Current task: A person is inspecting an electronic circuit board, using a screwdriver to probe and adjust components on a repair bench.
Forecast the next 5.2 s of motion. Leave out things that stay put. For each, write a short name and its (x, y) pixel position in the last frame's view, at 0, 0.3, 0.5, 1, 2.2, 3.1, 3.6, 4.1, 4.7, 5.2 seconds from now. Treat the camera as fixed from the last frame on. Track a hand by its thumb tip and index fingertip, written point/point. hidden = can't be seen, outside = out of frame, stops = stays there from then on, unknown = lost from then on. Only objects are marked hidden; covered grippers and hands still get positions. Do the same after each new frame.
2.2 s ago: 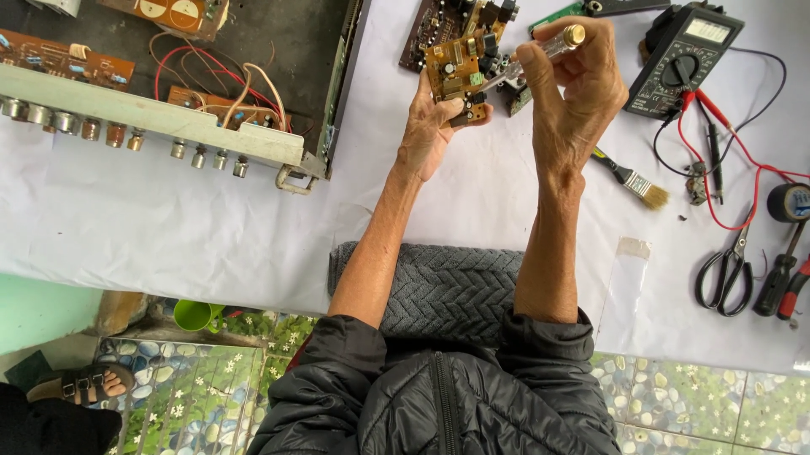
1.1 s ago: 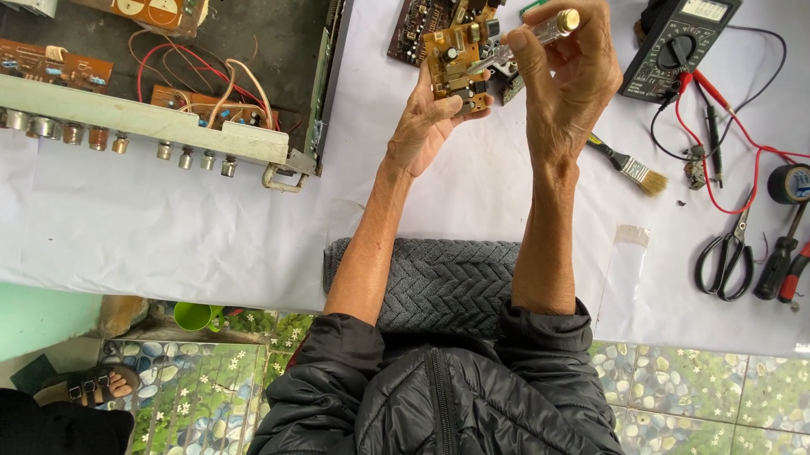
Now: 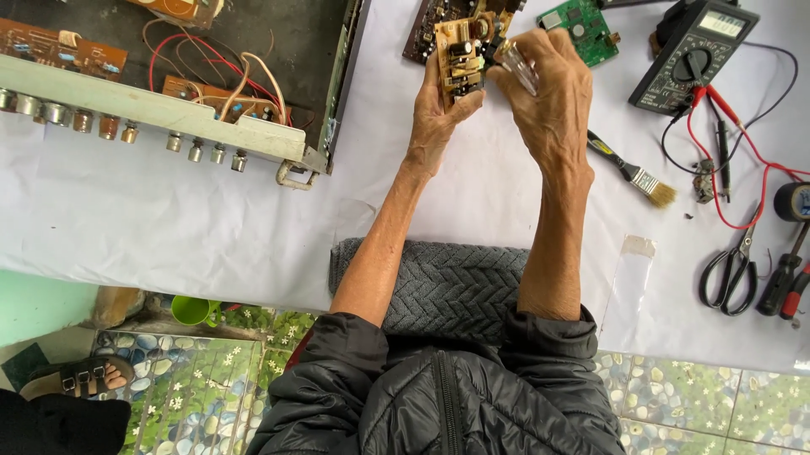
clear-handled tester screwdriver with gold cap: (516, 68) (510, 76) (507, 77) (505, 73) (499, 76) (498, 79) (505, 76) (531, 64) (584, 52) (541, 62)
left hand: (482, 94)/(460, 45) (482, 93)/(457, 40) (485, 96)/(463, 43) (482, 94)/(455, 41) (480, 91)/(454, 37) (486, 94)/(450, 37) (490, 97)/(461, 38) (473, 92)/(453, 41) (446, 80)/(454, 52) (449, 82)/(455, 50)
right hand: (494, 69)/(508, 60) (483, 83)/(496, 56) (478, 78)/(492, 57) (478, 75)/(492, 57) (477, 78)/(488, 60) (477, 80)/(483, 57) (482, 76)/(492, 60) (515, 51)/(517, 69) (591, 37)/(573, 41) (552, 40)/(553, 44)

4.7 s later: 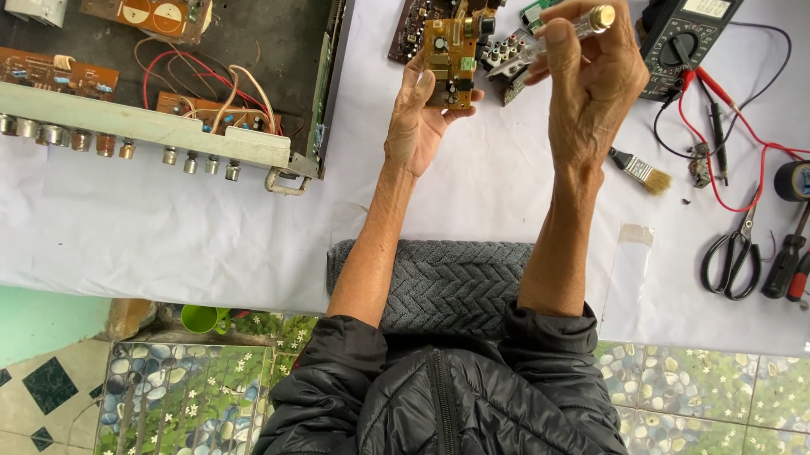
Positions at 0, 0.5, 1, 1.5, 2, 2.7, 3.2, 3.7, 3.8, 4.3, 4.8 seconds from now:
clear-handled tester screwdriver with gold cap: (557, 38) (515, 51) (509, 55) (506, 57) (513, 49) (509, 49) (519, 52) (496, 61) (489, 66) (477, 91) (482, 93)
left hand: (430, 76)/(438, 47) (433, 77)/(439, 45) (439, 78)/(436, 38) (437, 79)/(436, 47) (442, 81)/(437, 44) (441, 80)/(436, 48) (437, 81)/(435, 48) (419, 70)/(437, 50) (408, 70)/(442, 48) (431, 75)/(432, 44) (425, 70)/(431, 51)
right hand: (560, 22)/(547, 27) (522, 27)/(527, 32) (513, 32)/(522, 32) (504, 30)/(515, 33) (521, 25)/(530, 20) (518, 23)/(524, 30) (532, 27)/(538, 20) (498, 31)/(508, 45) (484, 40)/(495, 51) (462, 69)/(474, 83) (460, 70)/(489, 87)

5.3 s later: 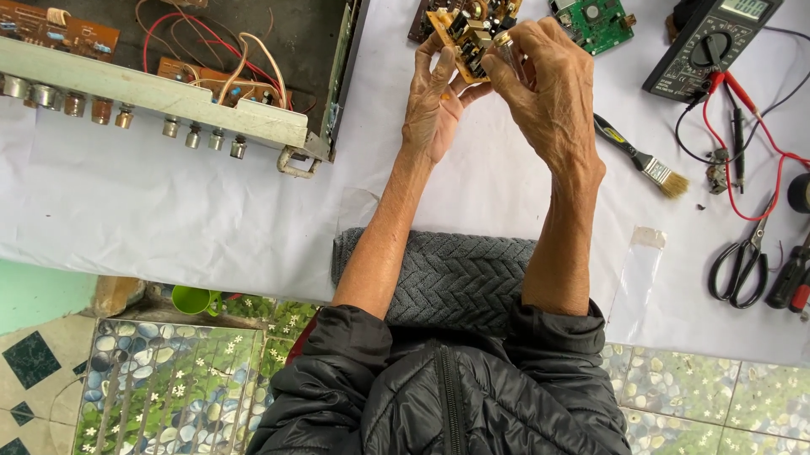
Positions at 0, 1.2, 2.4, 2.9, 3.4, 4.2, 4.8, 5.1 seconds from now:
small yellow-brown circuit board: (461, 45) (437, 35) (467, 49) (464, 47) (460, 44) (444, 34) stops
clear-handled tester screwdriver with gold cap: (513, 66) (434, 96) (619, 63) (537, 61) (523, 69) (496, 102) (509, 87) (513, 74)
left hand: (448, 55)/(450, 30) (416, 51)/(410, 15) (453, 63)/(436, 6) (448, 57)/(433, 9) (448, 56)/(432, 11) (437, 53)/(407, 16) (443, 56)/(410, 12) (443, 58)/(412, 13)
right hand: (490, 57)/(512, 72) (433, 96)/(441, 90) (603, 42)/(582, 47) (520, 42)/(523, 57) (508, 59)/(503, 61) (489, 120)/(466, 97) (500, 95)/(479, 80) (501, 73)/(484, 69)

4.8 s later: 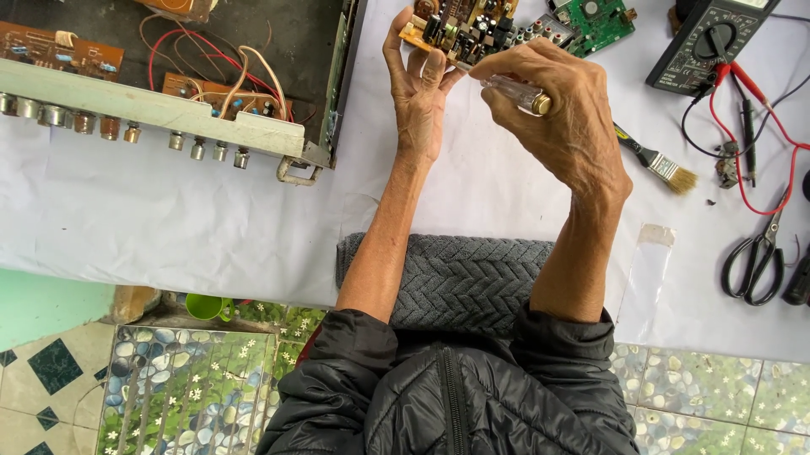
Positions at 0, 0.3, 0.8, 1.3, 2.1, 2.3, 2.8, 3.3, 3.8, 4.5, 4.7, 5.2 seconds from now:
small yellow-brown circuit board: (442, 34) (444, 37) (440, 41) (442, 42) (442, 44) (448, 44) (454, 46) (457, 46) (457, 46) (460, 47) (466, 49) (472, 50)
clear-handled tester screwdriver with gold cap: (504, 86) (507, 73) (518, 68) (500, 85) (506, 82) (507, 82) (504, 84) (512, 79) (511, 81) (515, 77) (521, 65) (533, 52)
left hand: (439, 57)/(405, 15) (439, 59)/(406, 16) (431, 56)/(406, 12) (425, 54)/(412, 9) (421, 53)/(411, 10) (423, 55)/(425, 16) (430, 55)/(434, 18) (435, 57)/(435, 12) (436, 58)/(433, 13) (442, 58)/(441, 16) (445, 60)/(447, 17) (451, 60)/(454, 17)
right hand: (496, 94)/(473, 81) (495, 72)/(477, 69) (502, 66)/(484, 62) (483, 86)/(469, 75) (488, 82)/(471, 73) (485, 77)/(474, 71) (483, 79)/(472, 76) (493, 77)/(481, 72) (494, 77)/(482, 74) (491, 71)/(485, 74) (496, 54)/(498, 64) (509, 33)/(522, 48)

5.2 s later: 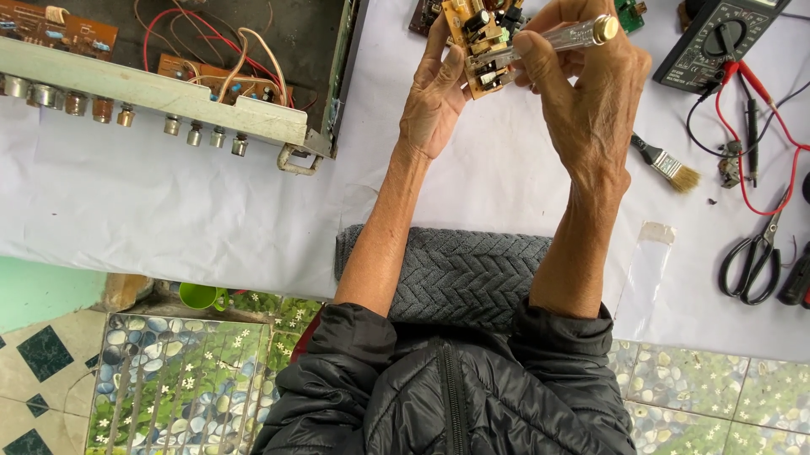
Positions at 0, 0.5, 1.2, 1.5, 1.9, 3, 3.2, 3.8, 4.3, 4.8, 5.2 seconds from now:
small yellow-brown circuit board: (480, 40) (477, 38) (480, 41) (480, 43) (473, 41) (458, 35) (457, 35) (455, 36) (452, 30) stops
clear-handled tester screwdriver with gold cap: (547, 43) (545, 39) (553, 31) (549, 33) (531, 45) (508, 56) (506, 57) (504, 61) (470, 79) (497, 56) (488, 74)
left hand: (458, 50)/(463, 5) (454, 48)/(453, 4) (458, 48)/(463, 4) (456, 49)/(461, 6) (449, 50)/(449, 6) (433, 44)/(430, 13) (432, 43)/(428, 12) (437, 45)/(424, 12) (440, 44)/(418, 15) stops
right hand: (522, 23)/(535, 39) (530, 20)/(554, 25) (567, 3)/(579, 7) (567, 17)/(572, 2) (538, 44)/(536, 38) (514, 51)/(515, 50) (514, 55)/(511, 51) (505, 59)/(501, 58) (469, 75)/(458, 77) (500, 54)/(487, 60) (484, 68)/(471, 68)

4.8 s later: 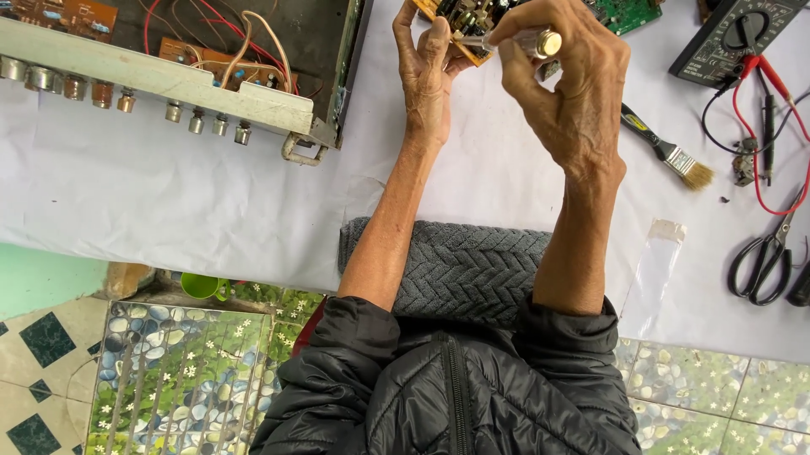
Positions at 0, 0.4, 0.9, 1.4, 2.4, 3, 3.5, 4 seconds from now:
small yellow-brown circuit board: (458, 21) (456, 19) (457, 23) (458, 24) (457, 27) (461, 25) (467, 25) (475, 23)
clear-handled tester screwdriver with gold cap: (510, 43) (500, 62) (508, 44) (518, 36) (544, 37) (545, 37) (557, 34) (557, 33)
left hand: (440, 29)/outside (445, 29)/(424, 1) (440, 27)/(424, 2) (440, 29)/(423, 1) (423, 28)/outside (426, 25)/outside (439, 28)/outside (479, 51)/(471, 3)
right hand: (513, 40)/(500, 46) (496, 55)/(483, 55) (510, 43)/(494, 45) (525, 44)/(505, 33) (552, 37)/(539, 33) (556, 36)/(544, 31) (560, 26)/(555, 26) (559, 21)/(555, 31)

